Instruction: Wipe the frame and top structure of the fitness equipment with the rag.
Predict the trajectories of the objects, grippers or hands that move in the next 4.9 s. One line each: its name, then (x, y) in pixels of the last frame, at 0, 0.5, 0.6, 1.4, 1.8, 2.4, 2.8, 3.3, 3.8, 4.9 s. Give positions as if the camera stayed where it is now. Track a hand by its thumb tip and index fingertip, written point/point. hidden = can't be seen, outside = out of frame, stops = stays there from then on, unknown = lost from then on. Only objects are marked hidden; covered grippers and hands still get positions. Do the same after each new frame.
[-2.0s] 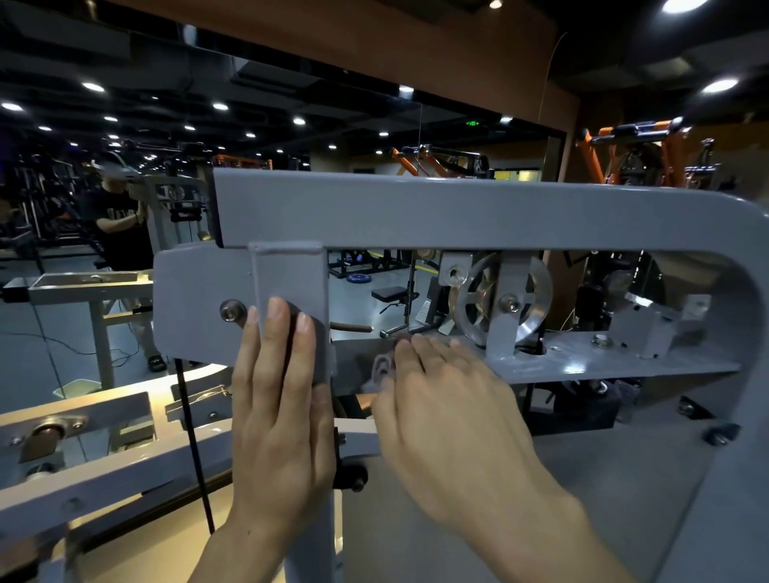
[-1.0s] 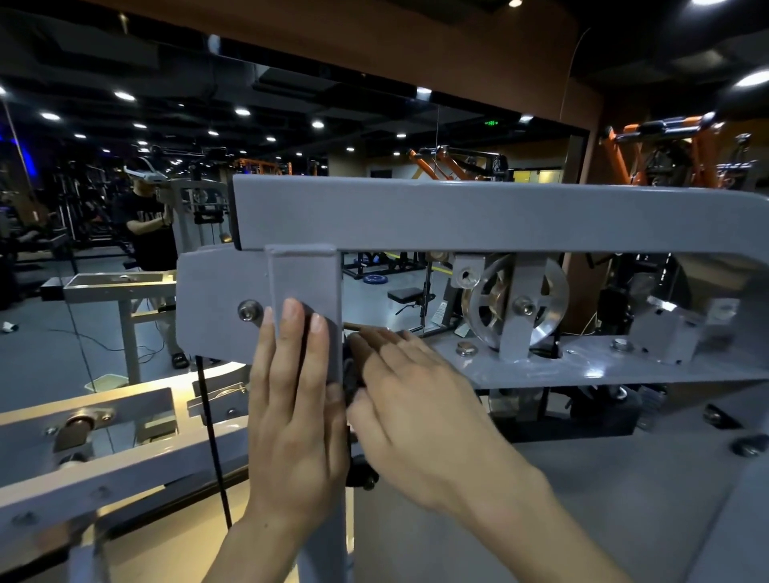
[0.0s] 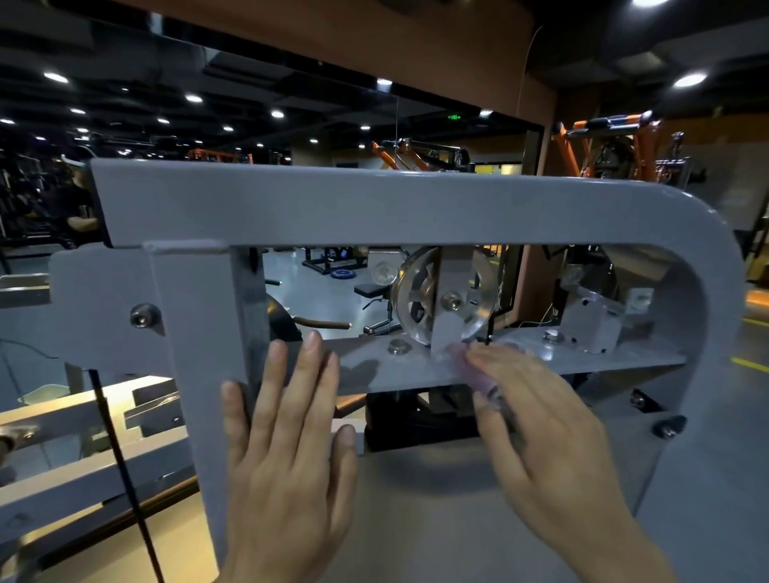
purple cleaning rag: (478, 377) (548, 371) (527, 372) (526, 347) (515, 313) (501, 329) (511, 330) (530, 347) (504, 358) (343, 369)
left hand: (341, 420)/(319, 350) (448, 406)/(436, 342) (447, 402)/(432, 342) (439, 392)/(422, 340) (440, 396)/(426, 341) (444, 405)/(430, 344) (440, 409)/(428, 347) (443, 411)/(430, 347) (440, 409)/(424, 345) (382, 468)/(356, 380)
right hand: (482, 397)/(466, 353) (554, 390)/(530, 349) (532, 393)/(510, 352) (544, 358)/(510, 348) (501, 314)/(525, 343) (483, 339)/(492, 337) (497, 322)/(511, 325) (511, 341)/(503, 330) (510, 352)/(481, 349) (388, 396)/(340, 366)

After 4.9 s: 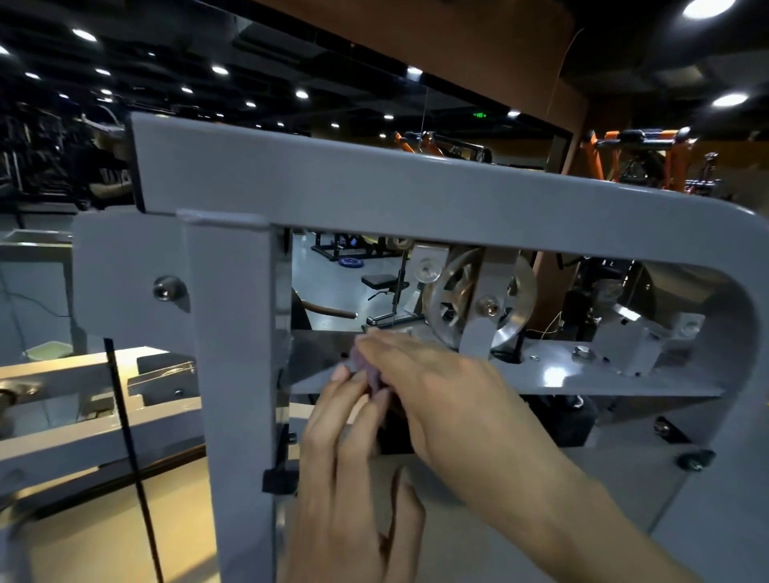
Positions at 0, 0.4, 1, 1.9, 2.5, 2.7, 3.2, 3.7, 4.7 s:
purple cleaning rag: (365, 365) (386, 375) (303, 363) (558, 368) (543, 360) (551, 367) (749, 364) (662, 372) (673, 377)
left hand: (400, 474)/(382, 379) (375, 487)/(384, 393) (382, 504)/(405, 420) (525, 442)/(551, 378) (529, 429)/(553, 378) (532, 430)/(553, 379) (570, 434)/(590, 375) (581, 436)/(596, 378) (577, 436)/(595, 379)
right hand: (411, 398)/(362, 362) (407, 390)/(373, 363) (318, 350)/(331, 374) (575, 382)/(548, 364) (566, 361)/(548, 355) (572, 365)/(548, 354) (763, 392)/(752, 370) (694, 412)/(659, 381) (697, 390)/(694, 394)

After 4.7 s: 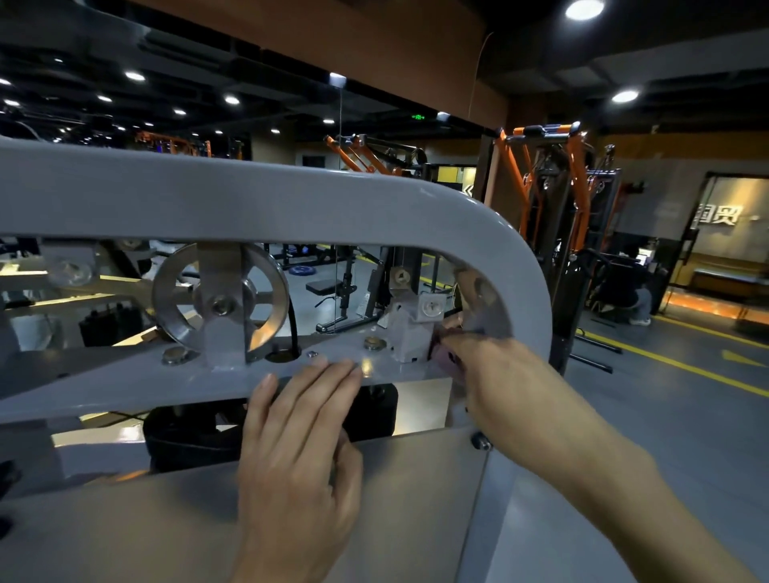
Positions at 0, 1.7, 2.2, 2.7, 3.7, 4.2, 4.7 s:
purple cleaning rag: (445, 358) (314, 383) (336, 415) (267, 393) outside hidden hidden
left hand: (334, 431)/(356, 369) (251, 472)/(275, 395) (307, 448)/(303, 385) (230, 424)/(236, 361) unknown
right hand: (469, 368)/(456, 373) (338, 410)/(306, 360) (337, 363)/(302, 374) (228, 270)/(269, 379) outside unknown

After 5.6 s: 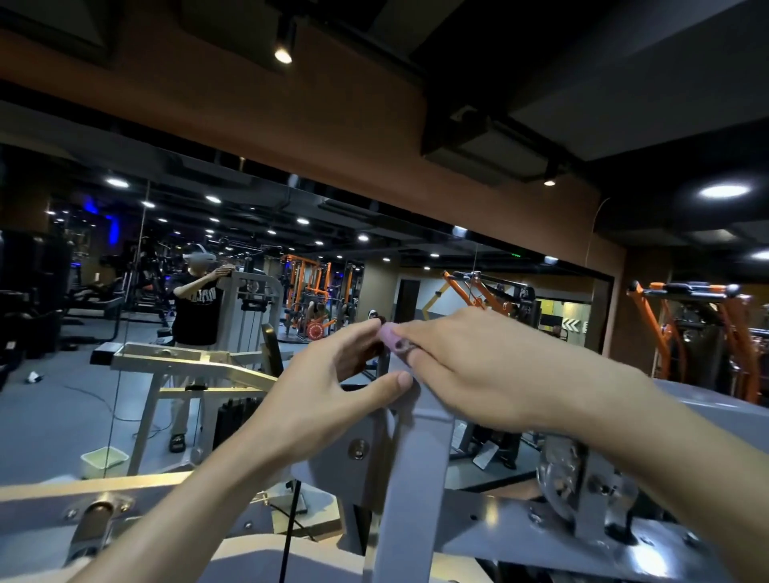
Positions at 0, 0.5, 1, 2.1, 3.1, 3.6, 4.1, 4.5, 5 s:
purple cleaning rag: (394, 338) (389, 331) (388, 332) hidden (404, 347) (426, 334) (425, 335) (438, 336) (428, 339)
left hand: (416, 386)/(393, 320) (415, 385)/(363, 301) (413, 386)/(357, 295) (399, 392)/(356, 290) (412, 398)/(367, 293) (412, 397)/(366, 298) (411, 399)/(371, 302) (412, 402)/(377, 308) (413, 405)/(383, 312)
right hand: (407, 347)/(408, 364) (386, 315)/(407, 349) (382, 309)/(392, 334) (362, 381)/(388, 395) (411, 363)/(377, 335) (428, 324)/(403, 335) (426, 329)/(412, 344) (448, 333)/(444, 354) (450, 323)/(440, 338)

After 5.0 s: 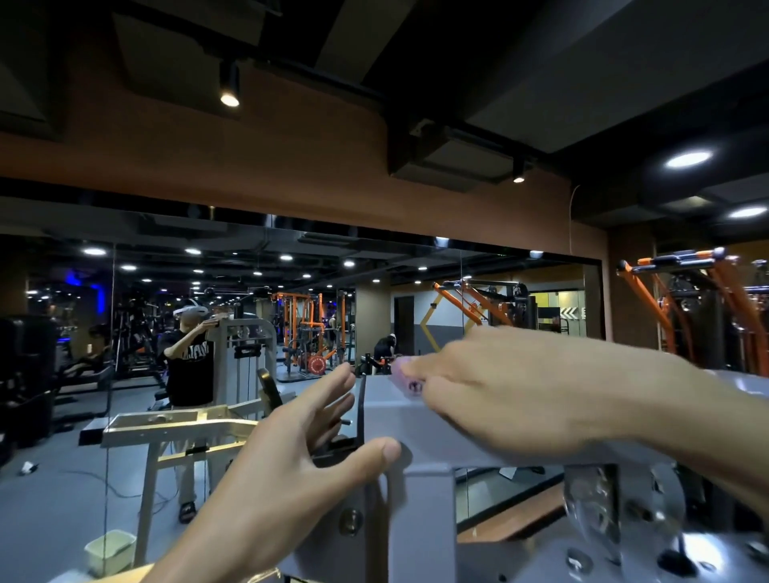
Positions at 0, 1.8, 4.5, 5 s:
left hand: (395, 469)/(354, 351) (416, 454)/(406, 358) unknown
right hand: (428, 355)/(422, 371) (379, 444)/(443, 405) unknown

